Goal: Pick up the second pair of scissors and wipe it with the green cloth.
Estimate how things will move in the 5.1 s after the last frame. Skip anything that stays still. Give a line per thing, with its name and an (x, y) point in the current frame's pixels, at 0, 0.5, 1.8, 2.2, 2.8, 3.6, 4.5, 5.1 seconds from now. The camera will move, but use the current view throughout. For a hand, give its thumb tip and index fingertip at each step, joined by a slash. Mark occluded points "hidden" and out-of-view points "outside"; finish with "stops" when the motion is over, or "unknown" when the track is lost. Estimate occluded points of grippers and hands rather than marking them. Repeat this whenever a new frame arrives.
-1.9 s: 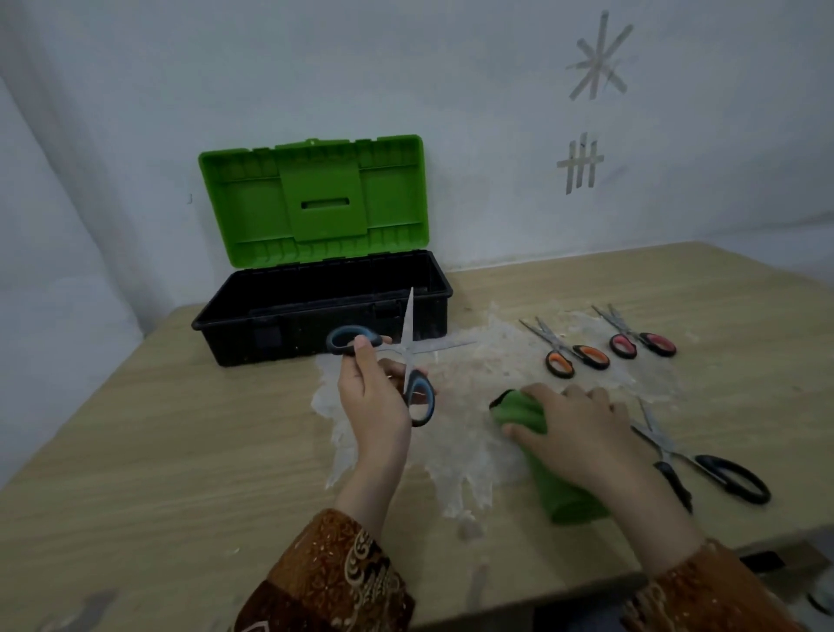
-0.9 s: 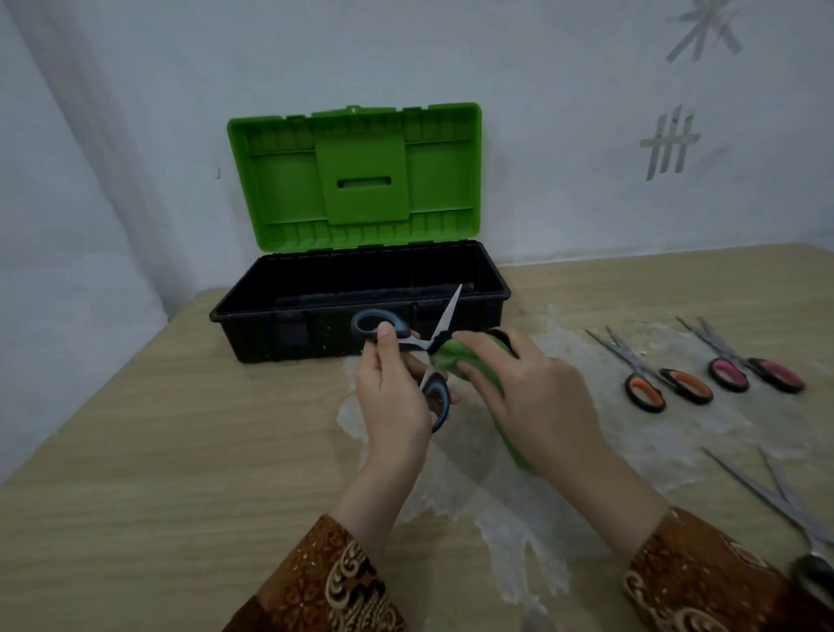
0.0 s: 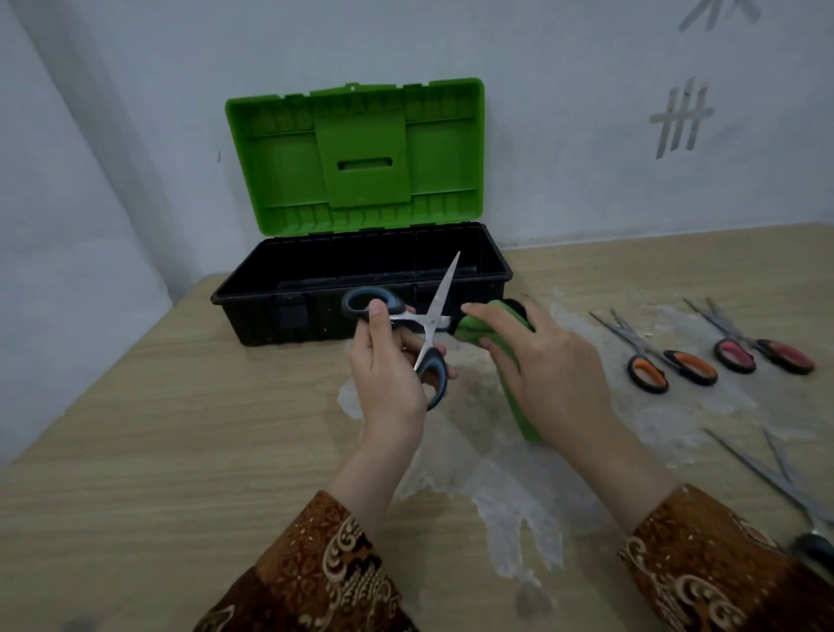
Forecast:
blue-handled scissors: (430, 322) (427, 322) (458, 340) (454, 340) (442, 342) (449, 335) (442, 335) (405, 307)
green cloth: (502, 352) (482, 359) (522, 351) (513, 352) (491, 360) (526, 336) (488, 354) (553, 334)
left hand: (376, 299)/(408, 313) (377, 296)/(414, 315) (417, 299)/(439, 329) (417, 298)/(440, 327) (420, 300)/(445, 335) (402, 300)/(428, 327) (406, 300)/(431, 329) (345, 283)/(379, 303)
right hand: (484, 335)/(469, 306) (462, 337)/(452, 312) (491, 327)/(482, 300) (479, 330)/(481, 301) (464, 328)/(462, 310) (511, 322)/(494, 301) (467, 338)/(452, 312) (546, 316)/(529, 287)

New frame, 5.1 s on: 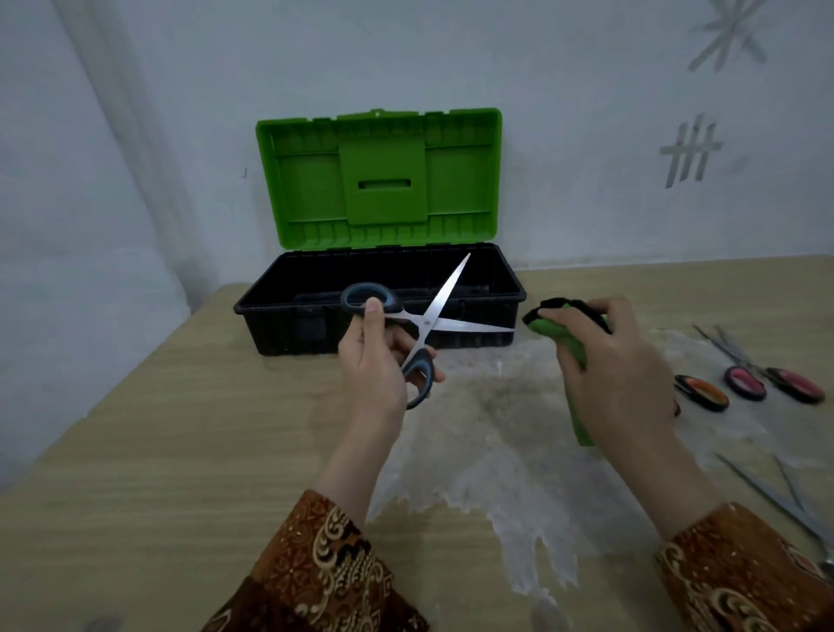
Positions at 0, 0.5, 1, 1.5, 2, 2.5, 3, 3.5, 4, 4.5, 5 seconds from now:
blue-handled scissors: (426, 323) (446, 345) (463, 349) (461, 342) (470, 318) (431, 336) (443, 340) (447, 342) (444, 343) (448, 349) (486, 370)
green cloth: (568, 354) (506, 397) (567, 419) (553, 396) (530, 406) (528, 404) (531, 385) (512, 382) (544, 370) (498, 396) (573, 359)
left hand: (370, 299)/(401, 319) (417, 312)/(441, 356) (504, 360)/(447, 346) (492, 354)/(446, 347) (421, 323)/(442, 325) (362, 321)/(396, 328) (390, 311)/(417, 330) (392, 314)/(421, 335) (395, 311)/(421, 335) (419, 315)/(441, 342) (445, 318)/(465, 353)
right hand: (561, 338)/(545, 309) (475, 376)/(459, 353) (503, 342)/(512, 368) (509, 356)/(517, 363) (497, 356)/(503, 366) (477, 364)/(485, 360) (509, 354)/(508, 334) (486, 362)/(476, 334) (521, 341)/(514, 313) (472, 372)/(459, 349) (555, 322)/(555, 299)

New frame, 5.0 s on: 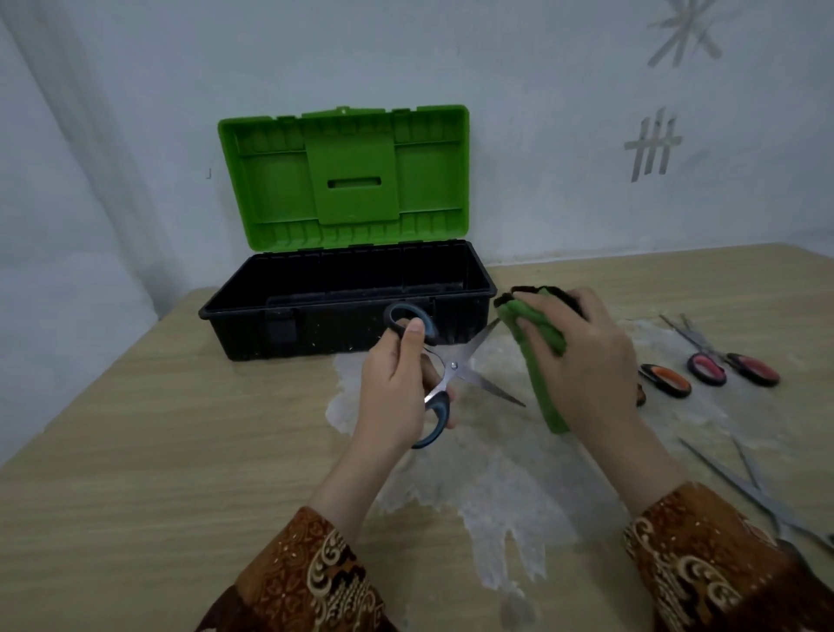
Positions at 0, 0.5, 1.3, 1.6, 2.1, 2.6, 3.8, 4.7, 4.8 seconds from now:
blue-handled scissors: (453, 366) (440, 362) (431, 367) (437, 366) (417, 352) (420, 348) (417, 350) (444, 374) (443, 370)
green cloth: (540, 352) (495, 372) (470, 388) (485, 385) (449, 384) (508, 362) (469, 361) (518, 371) (530, 359)
left hand: (412, 316)/(433, 350) (403, 312)/(419, 344) (402, 324)/(433, 363) (393, 305)/(422, 350) (376, 312)/(412, 337) (356, 303)/(396, 329) (358, 311)/(397, 340) (419, 324)/(431, 369) (400, 315)/(421, 356)
right hand: (521, 316)/(521, 293) (462, 346)/(460, 327) (440, 364)/(437, 342) (453, 359)/(443, 343) (434, 383)/(411, 384) (483, 332)/(473, 306) (459, 352)/(435, 333) (507, 331)/(504, 309) (528, 320)/(530, 295)

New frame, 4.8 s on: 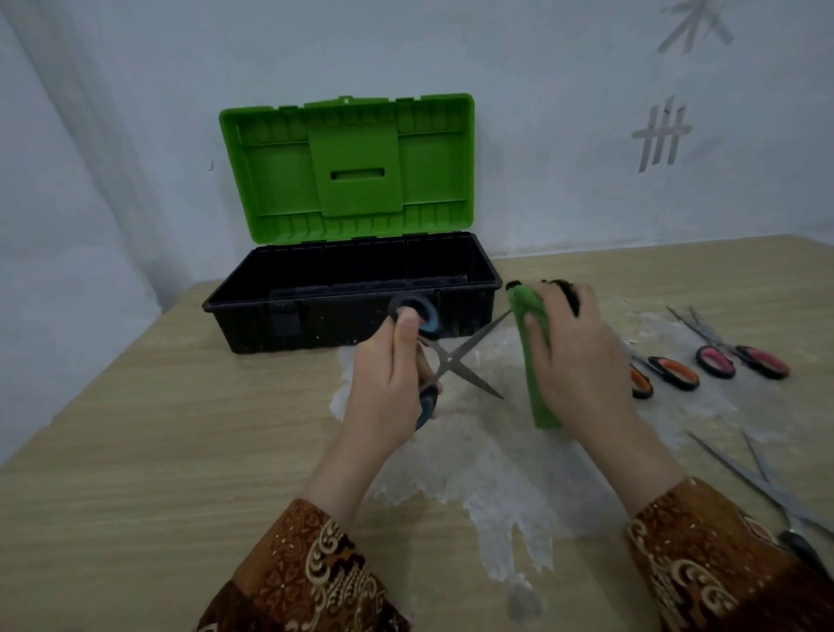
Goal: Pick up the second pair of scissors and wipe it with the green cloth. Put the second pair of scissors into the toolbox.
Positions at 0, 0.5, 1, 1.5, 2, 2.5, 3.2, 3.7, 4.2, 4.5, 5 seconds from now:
blue-handled scissors: (448, 362) (420, 339) (426, 371) (431, 358) (405, 323) (451, 282) (426, 260) (415, 295) (416, 297) (414, 294) (419, 284)
green cloth: (534, 352) (495, 385) (465, 368) (548, 348) (562, 411) (594, 427) stops
left hand: (404, 306)/(425, 348) (354, 304)/(396, 332) (394, 298)/(418, 346) (380, 299)/(411, 337) (326, 308)/(390, 334) (407, 317)/(404, 304) (394, 308)/(400, 291) (383, 317)/(399, 287) (381, 316)/(398, 288) (385, 312)/(399, 287) (515, 335)/(513, 331)
right hand: (534, 311)/(536, 286) (467, 356)/(460, 327) (456, 363)/(434, 334) (527, 328)/(513, 292) (518, 404)/(526, 386) (451, 328)/(448, 345) (432, 239)/(418, 246) (405, 283)/(398, 283) (408, 280)/(399, 281) (405, 277)/(396, 274) (596, 316)/(588, 315)

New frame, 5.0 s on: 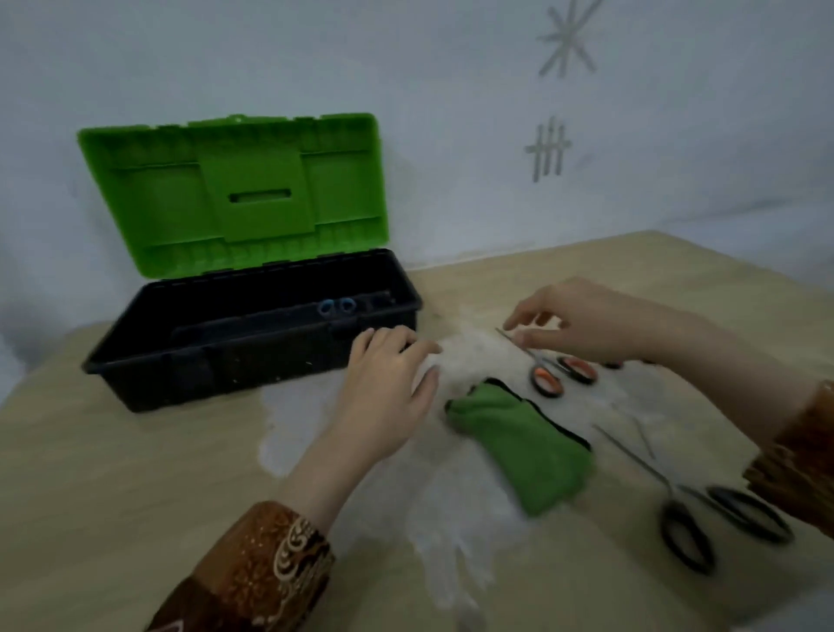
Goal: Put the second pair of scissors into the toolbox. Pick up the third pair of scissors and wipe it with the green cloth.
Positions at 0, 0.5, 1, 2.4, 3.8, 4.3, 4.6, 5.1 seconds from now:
green cloth: (524, 443) (524, 443) (524, 443) (449, 346) (480, 336) (437, 349) (481, 329) (441, 348)
black-handled scissors: (670, 480) (686, 487) (594, 375) (369, 341) (389, 337) (397, 365) (423, 361) (398, 362)
left hand: (438, 361)/(437, 354) (738, 526)/(655, 510) (565, 398)/(558, 384) (332, 336)/(345, 338) (344, 328)/(363, 336) (371, 336)/(385, 345) (389, 341)/(399, 354) (371, 333)/(384, 347)
right hand: (508, 335)/(502, 332) (726, 514)/(715, 478) (603, 418)/(616, 390) (444, 309)/(424, 281) (466, 323)/(454, 301) (424, 346)/(405, 317) (472, 320)/(463, 294) (426, 340)/(409, 312)

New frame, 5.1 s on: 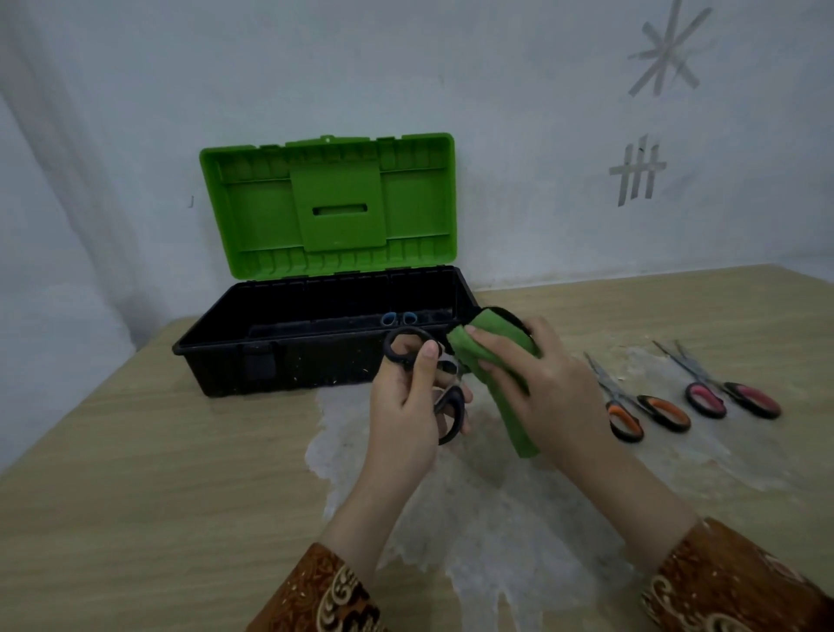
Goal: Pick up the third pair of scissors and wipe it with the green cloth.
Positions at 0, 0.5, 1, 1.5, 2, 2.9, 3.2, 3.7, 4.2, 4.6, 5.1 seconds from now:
green cloth: (502, 369) (557, 343) (519, 361) (513, 361) (479, 383) (486, 378) (547, 359) (475, 386) (503, 374) (527, 360) (534, 359)
black-handled scissors: (452, 373) (468, 368) (453, 368) (448, 362) (446, 384) (441, 374) (470, 375) (423, 371) (448, 367) (453, 366) (425, 348)
left hand: (428, 339)/(440, 356) (433, 347)/(447, 362) (420, 344)/(432, 356) (409, 340)/(422, 354) (418, 352)/(435, 367) (407, 341)/(424, 356) (433, 344)/(445, 361) (394, 337)/(414, 349) (411, 347)/(427, 358) (413, 347)/(430, 357) (378, 335)/(397, 349)
right hand: (485, 355)/(469, 324) (551, 323)/(549, 290) (506, 350)/(493, 315) (506, 355)/(484, 325) (468, 375)/(442, 355) (483, 369)/(451, 345) (539, 338)/(525, 318) (461, 383)/(431, 358) (496, 363)/(467, 339) (518, 345)/(499, 314) (524, 351)/(507, 314)

